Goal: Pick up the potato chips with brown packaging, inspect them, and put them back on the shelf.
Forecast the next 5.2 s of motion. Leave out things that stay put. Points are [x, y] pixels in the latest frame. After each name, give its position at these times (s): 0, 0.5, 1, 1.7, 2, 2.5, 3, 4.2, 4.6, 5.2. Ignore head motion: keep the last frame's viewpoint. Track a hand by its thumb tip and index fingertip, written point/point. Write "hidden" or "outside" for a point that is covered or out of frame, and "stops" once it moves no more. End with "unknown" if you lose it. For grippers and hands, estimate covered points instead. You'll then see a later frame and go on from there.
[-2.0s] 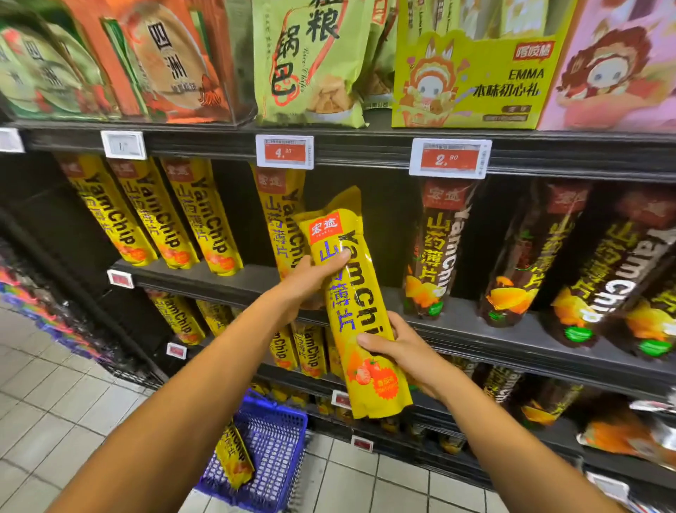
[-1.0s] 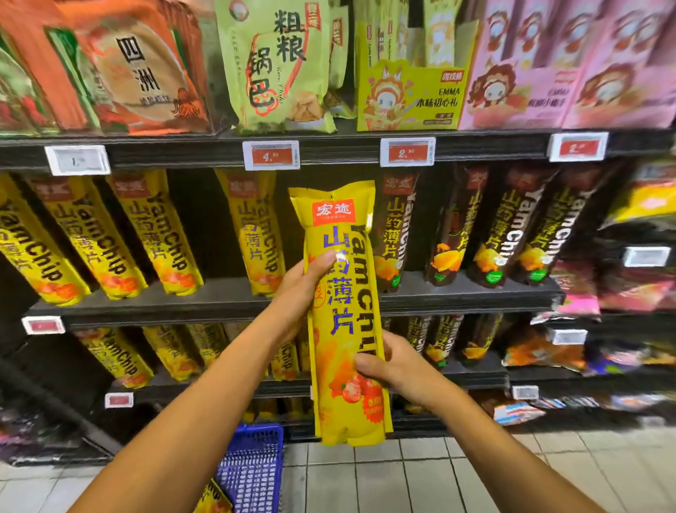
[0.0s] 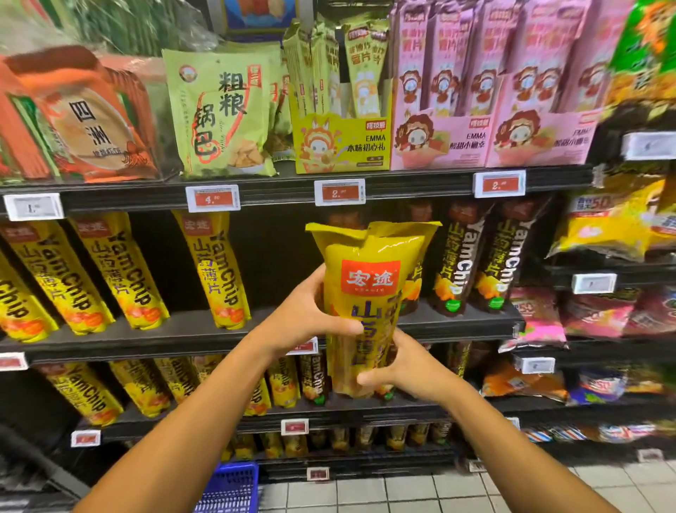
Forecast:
yellow YamChip packet: [364, 305] [422, 304] [404, 307] [369, 317] [347, 296] [300, 291] [314, 281] [307, 348] [308, 346] [303, 331]
left hand: [366, 331]/[364, 278] [427, 334]/[443, 267] [413, 283]/[390, 258] [351, 251]/[351, 254] [327, 254]/[305, 243] [295, 260]/[286, 242] [293, 241]/[307, 233] [291, 285]/[305, 312] [291, 284]/[305, 313] [288, 287]/[290, 275]
right hand: [357, 368]/[359, 325] [403, 320]/[398, 298] [424, 369]/[392, 327] [395, 330]/[361, 334] [346, 328]/[352, 302] [327, 327]/[332, 304] [314, 349]/[328, 304] [313, 312]/[292, 335] [313, 306]/[294, 331] [317, 374]/[307, 347]

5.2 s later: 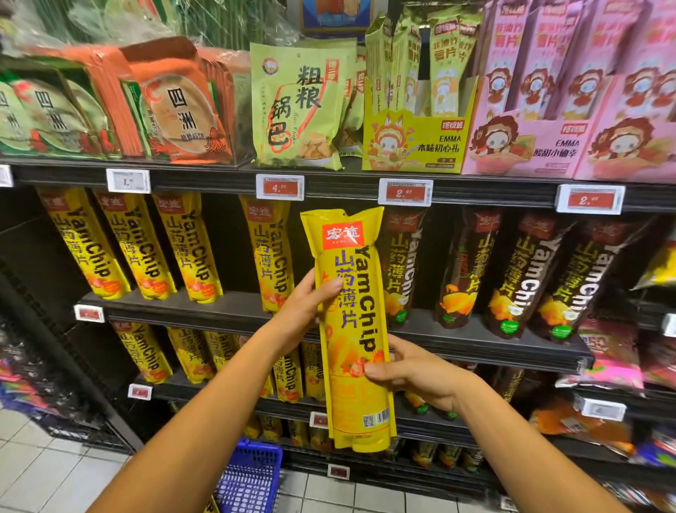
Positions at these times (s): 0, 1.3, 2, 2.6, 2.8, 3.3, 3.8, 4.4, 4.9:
yellow YamChip packet: [352, 328] [351, 278] [360, 269] [376, 268] [396, 268] [408, 275] [375, 280] [361, 313] [351, 344]
left hand: [343, 282]/[344, 270] [370, 252]/[325, 216] [361, 242]/[357, 224] [376, 261]/[372, 226] [394, 294]/[392, 232] [391, 318]/[399, 278] [372, 259]/[369, 229] [351, 228]/[364, 250] [330, 276]/[346, 312]
right hand: [362, 373]/[353, 344] [343, 343]/[372, 292] [359, 360]/[377, 302] [367, 356]/[381, 298] [374, 349]/[386, 284] [378, 333]/[387, 283] [374, 362]/[382, 302] [391, 329]/[352, 325] [370, 296]/[345, 340]

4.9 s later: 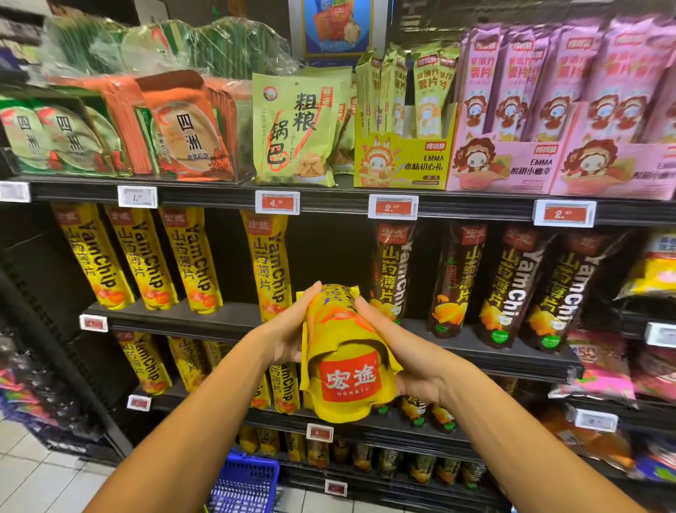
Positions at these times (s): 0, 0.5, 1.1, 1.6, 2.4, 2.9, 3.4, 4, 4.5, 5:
yellow YamChip packet: [341, 349] [356, 351] [372, 344] [371, 335] [341, 298] [321, 280] [327, 274] [330, 269] stops
left hand: [323, 285]/[339, 320] [336, 286]/[347, 322] [357, 269]/[372, 291] [362, 300]/[362, 292] [325, 314]/[326, 281] [314, 270]/[310, 258] [321, 256]/[315, 259] [317, 253]/[309, 252] [334, 290]/[337, 279] [397, 275]/[389, 272]
right hand: [355, 300]/[336, 345] [373, 304]/[352, 348] [388, 344]/[368, 359] [386, 406]/[370, 359] [328, 346]/[335, 311] [315, 312]/[327, 288] [326, 298]/[334, 285] [346, 293]/[361, 278] [408, 316]/[411, 313] [418, 314]/[424, 303]

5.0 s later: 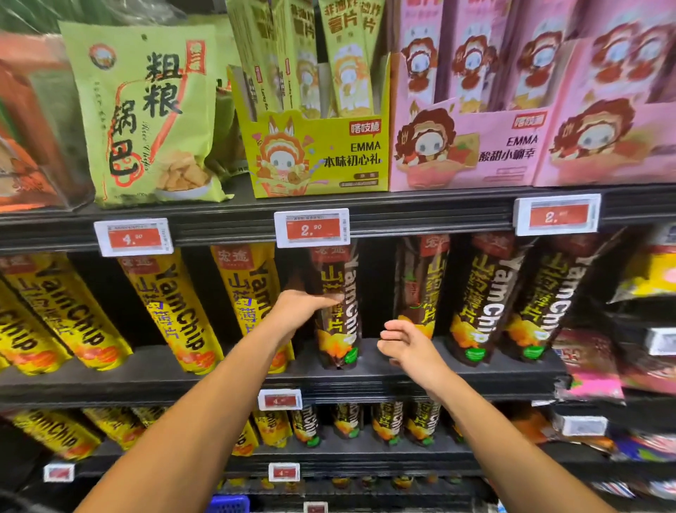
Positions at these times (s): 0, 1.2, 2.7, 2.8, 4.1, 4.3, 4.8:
brown YamChip packet: [337, 305] [361, 405] [559, 393] [559, 385] [479, 351] [444, 343] [424, 358]
left hand: [342, 303]/[331, 301] [359, 370]/[350, 351] [626, 490]/[597, 394] [626, 476]/[610, 388] [522, 376]/[467, 307] [475, 368]/[459, 312] [446, 324]/[412, 301]
right hand: [376, 344]/[382, 329] [365, 457]/[359, 417] [561, 512]/[520, 412] [555, 498]/[522, 405] [539, 447]/[493, 380] [516, 430]/[454, 381] [474, 491]/[450, 384]

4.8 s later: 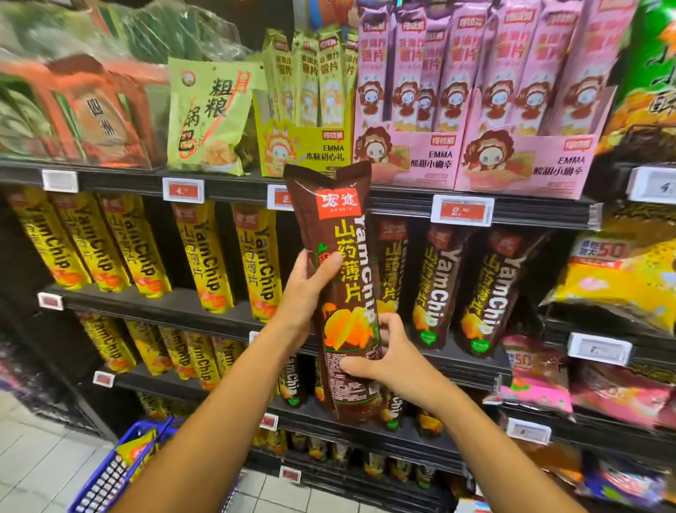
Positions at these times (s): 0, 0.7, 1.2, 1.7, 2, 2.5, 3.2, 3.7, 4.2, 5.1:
brown YamChip packet: [343, 294] [331, 303] [321, 372] [326, 367] [323, 342] [331, 328] [288, 300] [302, 307] [328, 309] [309, 344]
left hand: [340, 256]/[340, 252] [318, 267]/[331, 266] [309, 306]/[323, 328] [318, 299]/[333, 328] [320, 284]/[332, 299] [321, 309]/[322, 288] [276, 296]/[285, 266] [291, 296]/[303, 280] [324, 292]/[326, 274] [310, 297]/[308, 296]
right hand: [341, 367]/[364, 322] [335, 377]/[335, 332] [328, 370]/[313, 387] [331, 343]/[315, 365] [326, 374]/[316, 371] [322, 397]/[331, 346] [297, 354]/[310, 315] [287, 377]/[304, 326] [319, 375]/[336, 330] [307, 373]/[312, 352]

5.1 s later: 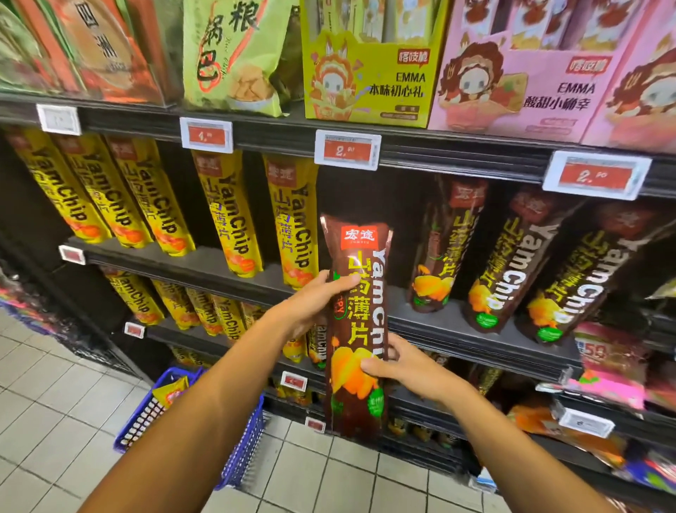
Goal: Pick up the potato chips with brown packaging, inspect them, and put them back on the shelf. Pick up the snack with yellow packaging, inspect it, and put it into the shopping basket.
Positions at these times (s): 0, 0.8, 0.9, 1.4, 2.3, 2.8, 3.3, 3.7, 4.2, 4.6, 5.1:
brown YamChip packet: [357, 326] [380, 242] [379, 241] [376, 241] [376, 256] stops
left hand: [364, 276]/[355, 270] [375, 225]/[371, 207] [373, 228]/[367, 205] [371, 226]/[363, 210] [374, 274]/[379, 263] [529, 308]/[541, 307] outside outside/[665, 241] outside outside outside
right hand: [358, 363]/[359, 334] [369, 270]/[389, 262] [371, 268]/[391, 262] [375, 263]/[398, 254] [453, 282]/[457, 270] outside outside outside outside outside outside

